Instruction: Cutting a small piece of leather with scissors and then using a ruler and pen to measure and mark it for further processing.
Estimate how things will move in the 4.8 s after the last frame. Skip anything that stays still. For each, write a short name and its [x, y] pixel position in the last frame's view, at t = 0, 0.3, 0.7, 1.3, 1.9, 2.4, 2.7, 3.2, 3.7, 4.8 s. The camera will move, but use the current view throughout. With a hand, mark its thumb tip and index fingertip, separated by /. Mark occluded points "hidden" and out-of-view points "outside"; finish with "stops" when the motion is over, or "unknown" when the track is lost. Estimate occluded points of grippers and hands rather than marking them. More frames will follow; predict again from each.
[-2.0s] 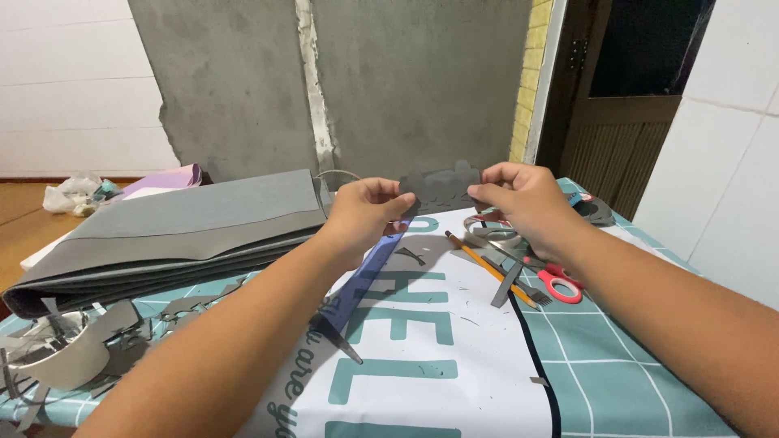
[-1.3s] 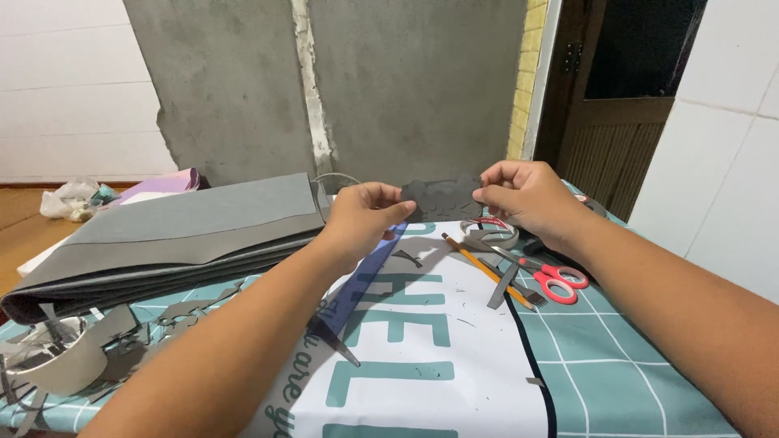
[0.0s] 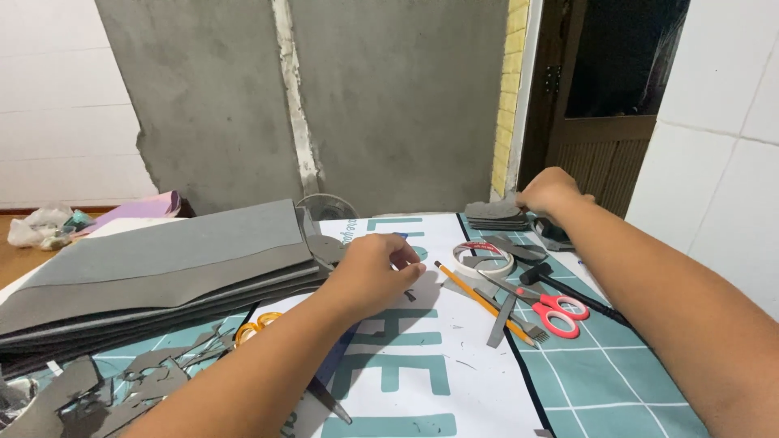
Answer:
blue plastic ruler: [346, 336] [346, 336] [346, 336] [346, 336] [367, 308] [358, 290] [333, 275] [288, 266] [301, 272] [299, 266]
orange pencil: [486, 304] [486, 304] [486, 304] [486, 304] [457, 295] [451, 296] [470, 264] [443, 312] [443, 312] [377, 253]
left hand: [417, 267]/[414, 259] [416, 272]/[414, 263] [386, 258]/[387, 251] [349, 375]/[362, 311] [333, 366]/[343, 326] [314, 329]/[319, 327] [275, 289]/[271, 298] [220, 289]/[232, 288] [290, 274]/[298, 257] [360, 255]/[363, 251]
right hand: [514, 202]/[529, 199] [530, 213]/[542, 204] [505, 196]/[515, 199] [516, 333]/[525, 314] [512, 323]/[524, 324] [496, 310]/[507, 316] [508, 267]/[510, 289] [495, 259]/[494, 276] [504, 257]/[501, 259] [549, 244]/[552, 233]

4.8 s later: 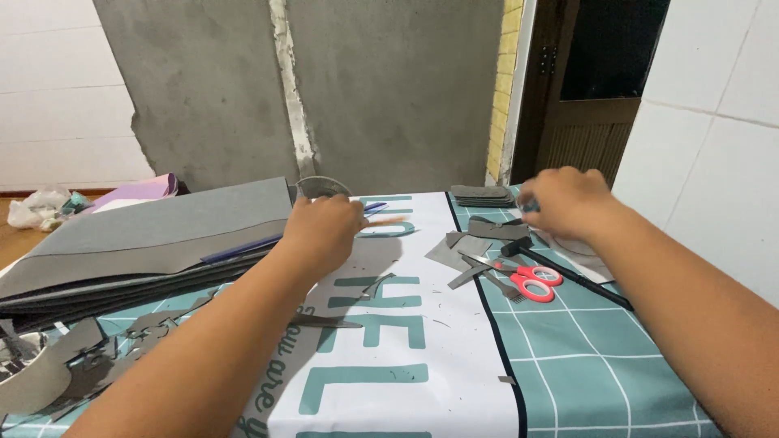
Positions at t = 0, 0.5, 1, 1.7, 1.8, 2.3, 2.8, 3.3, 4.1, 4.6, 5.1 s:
dark gray rounded leather cutout: [498, 230] [498, 230] [486, 225] [483, 165] [479, 169] [471, 188] [470, 189] [466, 190] [475, 188] stops
left hand: [348, 227]/[351, 224] [350, 246]/[350, 244] [351, 246]/[350, 247] [351, 248]/[352, 250] [356, 250]/[356, 252] [351, 253]/[354, 251] [350, 251]/[352, 249] [351, 250]/[353, 247] [351, 248]/[354, 245] [346, 240]/[352, 237] [363, 236]/[369, 230]
right hand: [527, 217]/[530, 207] [502, 219]/[500, 216] [487, 233]/[490, 226] [494, 162]/[487, 161] [489, 165]/[485, 165] [488, 186]/[490, 186] [483, 198]/[483, 199] [478, 200]/[478, 195] [476, 192]/[486, 190] [499, 247]/[496, 235] [520, 260]/[512, 247]

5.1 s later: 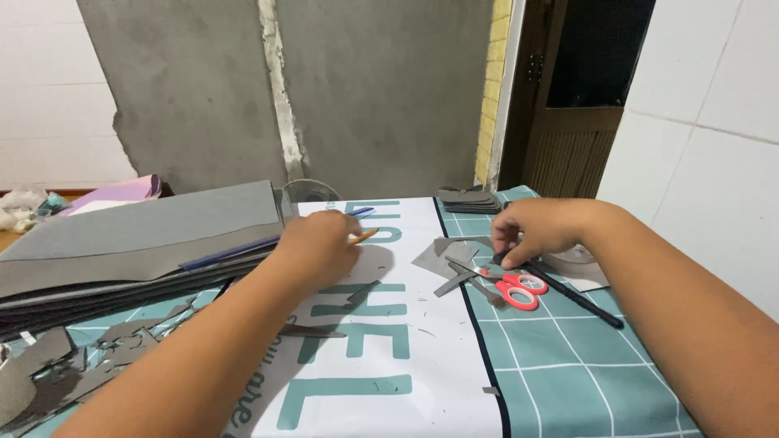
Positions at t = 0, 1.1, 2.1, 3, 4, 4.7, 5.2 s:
orange pencil: [353, 241] hidden hidden hidden hidden [316, 258] [316, 258]
black hammer: [560, 288] [514, 257] stops
curved gray leather offcut: [464, 240] [464, 240] [455, 242] [448, 196] [411, 201] [324, 204] hidden
straight gray leather strip: [454, 282] [449, 285] [460, 245] [445, 226] [431, 239] hidden hidden
left hand: [349, 242]/[355, 235] [395, 266]/[400, 253] [377, 267]/[383, 252] [371, 266]/[378, 250] [399, 256]/[404, 249] [336, 216]/[334, 230] [115, 305]/[116, 297]
right hand: [507, 267]/[499, 253] [465, 271]/[458, 269] [474, 249]/[481, 250] [461, 198]/[450, 170] [424, 227]/[426, 216] [362, 252]/[363, 229] [377, 286]/[374, 284]

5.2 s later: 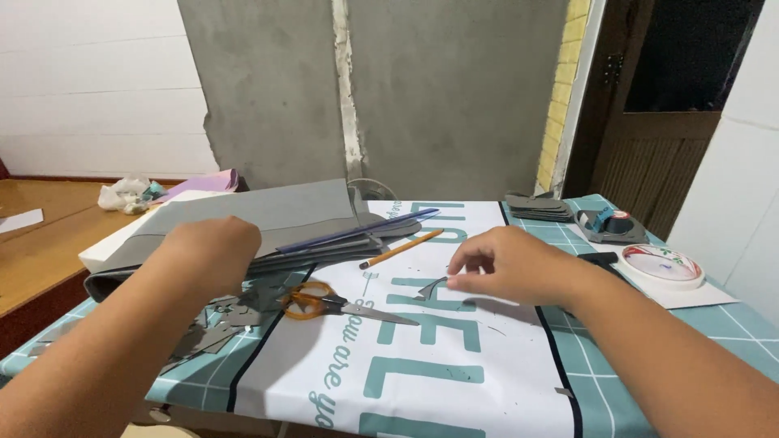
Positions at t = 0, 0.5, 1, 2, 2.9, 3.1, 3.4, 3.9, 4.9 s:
blue plastic ruler: [358, 230] [358, 230] [358, 230] [358, 230] [362, 234] [362, 233] [386, 218] [396, 268] [404, 273]
orange-handled scissors: [337, 305] [347, 305] [377, 275] [483, 234] [530, 240] [550, 237] stops
light gray square leather piece: [511, 263] [511, 263] [511, 263] [511, 263] [511, 263] [522, 258] stops
left hand: [233, 276]/[233, 270] [361, 321]/[365, 305] [373, 278]/[368, 276] [470, 228]/[470, 219] [374, 235]/[363, 227] [372, 237]/[361, 226] [386, 231]/[382, 220] [415, 257]/[417, 238] [387, 276]/[405, 261]
right hand: [454, 280]/[450, 278] [503, 270]/[504, 262] [530, 282]/[544, 286] [502, 235]/[493, 248] [506, 270]/[517, 253] [519, 268]/[535, 258] [526, 267]/[542, 254] [535, 265]/[544, 250] [541, 267]/[544, 251]

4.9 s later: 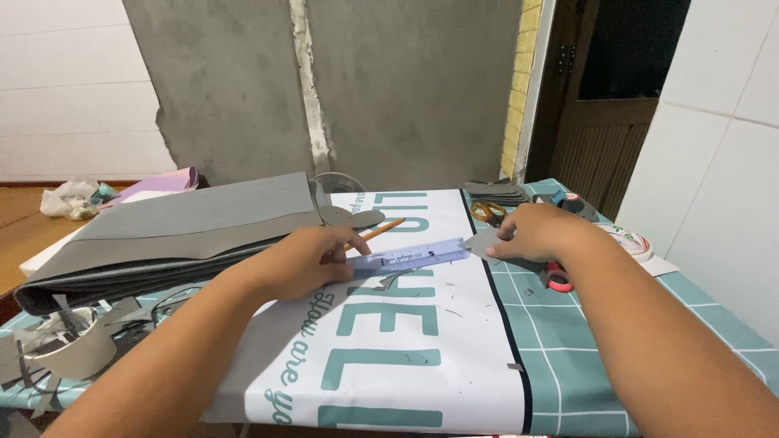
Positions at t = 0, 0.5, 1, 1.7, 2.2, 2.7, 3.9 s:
blue plastic ruler: [358, 264] [367, 286] [333, 246] [330, 272] [363, 287] [399, 277] [420, 285]
left hand: [344, 268]/[363, 252] [353, 287]/[374, 275] [327, 252]/[339, 233] [314, 275]/[330, 254] [355, 286]/[374, 268] [380, 275]/[397, 260] [396, 283]/[414, 281]
right hand: [495, 251]/[500, 236] [496, 250]/[500, 235] [495, 252]/[501, 235] [494, 253]/[501, 236] [494, 252]/[500, 234] [498, 249]/[499, 233] [481, 305]/[484, 294]

